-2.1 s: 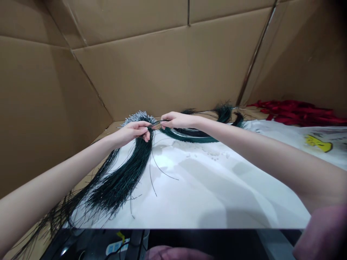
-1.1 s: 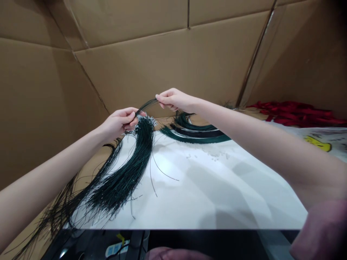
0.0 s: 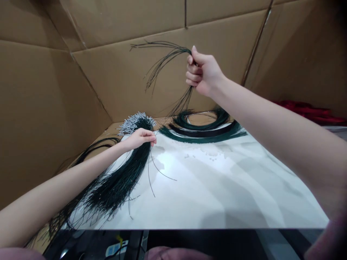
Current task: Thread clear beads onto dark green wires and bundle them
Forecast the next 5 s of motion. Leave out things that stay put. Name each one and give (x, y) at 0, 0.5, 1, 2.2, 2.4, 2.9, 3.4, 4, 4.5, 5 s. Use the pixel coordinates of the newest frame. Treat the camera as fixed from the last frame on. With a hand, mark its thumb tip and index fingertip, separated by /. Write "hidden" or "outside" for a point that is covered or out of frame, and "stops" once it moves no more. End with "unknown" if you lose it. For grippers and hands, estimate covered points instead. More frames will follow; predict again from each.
small bunch of dark green wires: (185, 51) (207, 53) (220, 49) (158, 97) (160, 100) (151, 110) (166, 98) (227, 44) (276, 44) (232, 59)
left hand: (157, 138)/(155, 144) (142, 137)/(140, 142) (143, 134)/(142, 139) (176, 127)/(175, 134) (161, 118)/(158, 126) (162, 122)/(166, 110) (162, 90)/(159, 112) (217, 56)/(217, 82) (269, 68)/(242, 98) (210, 101)/(200, 116)
right hand: (192, 48)/(194, 62) (212, 51)/(210, 65) (228, 47)/(226, 58) (158, 93)/(166, 103) (160, 97)/(169, 107) (150, 108)/(161, 116) (167, 96)/(184, 101) (230, 30)/(245, 49) (273, 13)/(290, 31) (246, 27)/(248, 48)

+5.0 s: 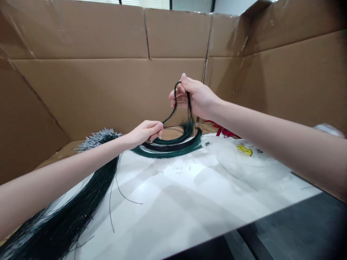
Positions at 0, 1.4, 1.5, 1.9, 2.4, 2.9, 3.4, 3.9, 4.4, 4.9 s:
small bunch of dark green wires: (176, 94) (154, 129) (153, 128) (141, 121) (133, 116) (153, 123) (163, 126) (183, 103) (213, 103) hidden
left hand: (166, 124)/(159, 136) (136, 134)/(134, 135) (135, 132)/(133, 133) (119, 124)/(120, 125) (111, 120)/(111, 121) (134, 128)/(133, 126) (145, 129)/(144, 128) (160, 113)/(160, 115) (186, 114)/(184, 117) (179, 118)/(177, 119)
right hand: (182, 74)/(185, 89) (170, 129)/(169, 126) unknown

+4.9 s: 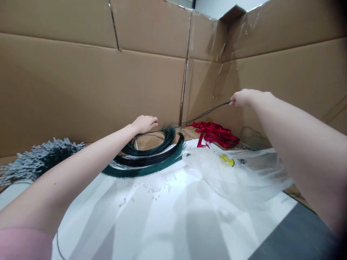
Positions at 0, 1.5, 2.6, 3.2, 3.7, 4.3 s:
small bunch of dark green wires: hidden (87, 115) outside outside outside (20, 154)
left hand: (158, 124)/(156, 124) (49, 115)/(40, 133) unknown

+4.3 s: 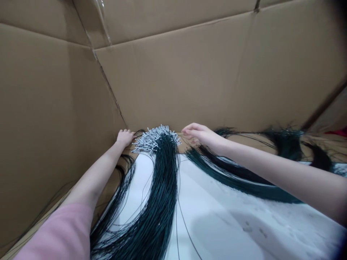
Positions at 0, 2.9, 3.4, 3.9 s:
small bunch of dark green wires: (138, 132) (128, 150) stops
left hand: (135, 139)/(133, 135) (115, 170)/(120, 167) unknown

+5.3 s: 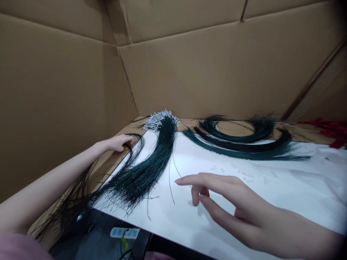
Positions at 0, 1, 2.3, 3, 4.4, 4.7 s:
pair of thin dark green wires: hidden hidden hidden hidden (133, 145) (130, 135)
left hand: (123, 148)/(130, 146) (121, 149)/(127, 147) (117, 150)/(124, 149) (118, 148)/(122, 148) (135, 146)/(135, 146) (132, 135)/(131, 136)
right hand: (208, 202)/(179, 185) (208, 199)/(180, 182) (208, 197)/(181, 180) (206, 196)/(180, 179) (212, 197)/(185, 179) (183, 173)/(163, 162)

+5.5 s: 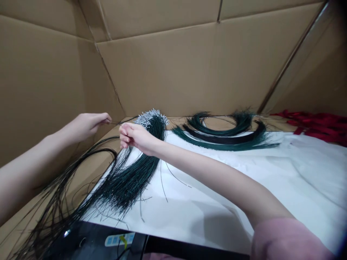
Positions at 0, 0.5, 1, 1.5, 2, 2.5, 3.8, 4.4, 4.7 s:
pair of thin dark green wires: (115, 123) (129, 78) (257, 36) (246, 164) (253, 205) (262, 219) (276, 211) (251, 202) (252, 203)
left hand: (108, 123)/(109, 124) (90, 111)/(92, 115) (125, 103)/(126, 110) (222, 150)/(217, 156) (257, 199)/(248, 198) (267, 217)/(256, 218) (231, 164)/(231, 171) (229, 163)/(225, 173) (239, 173)/(239, 179)
right hand: (120, 125)/(126, 134) (152, 67)/(156, 84) unknown

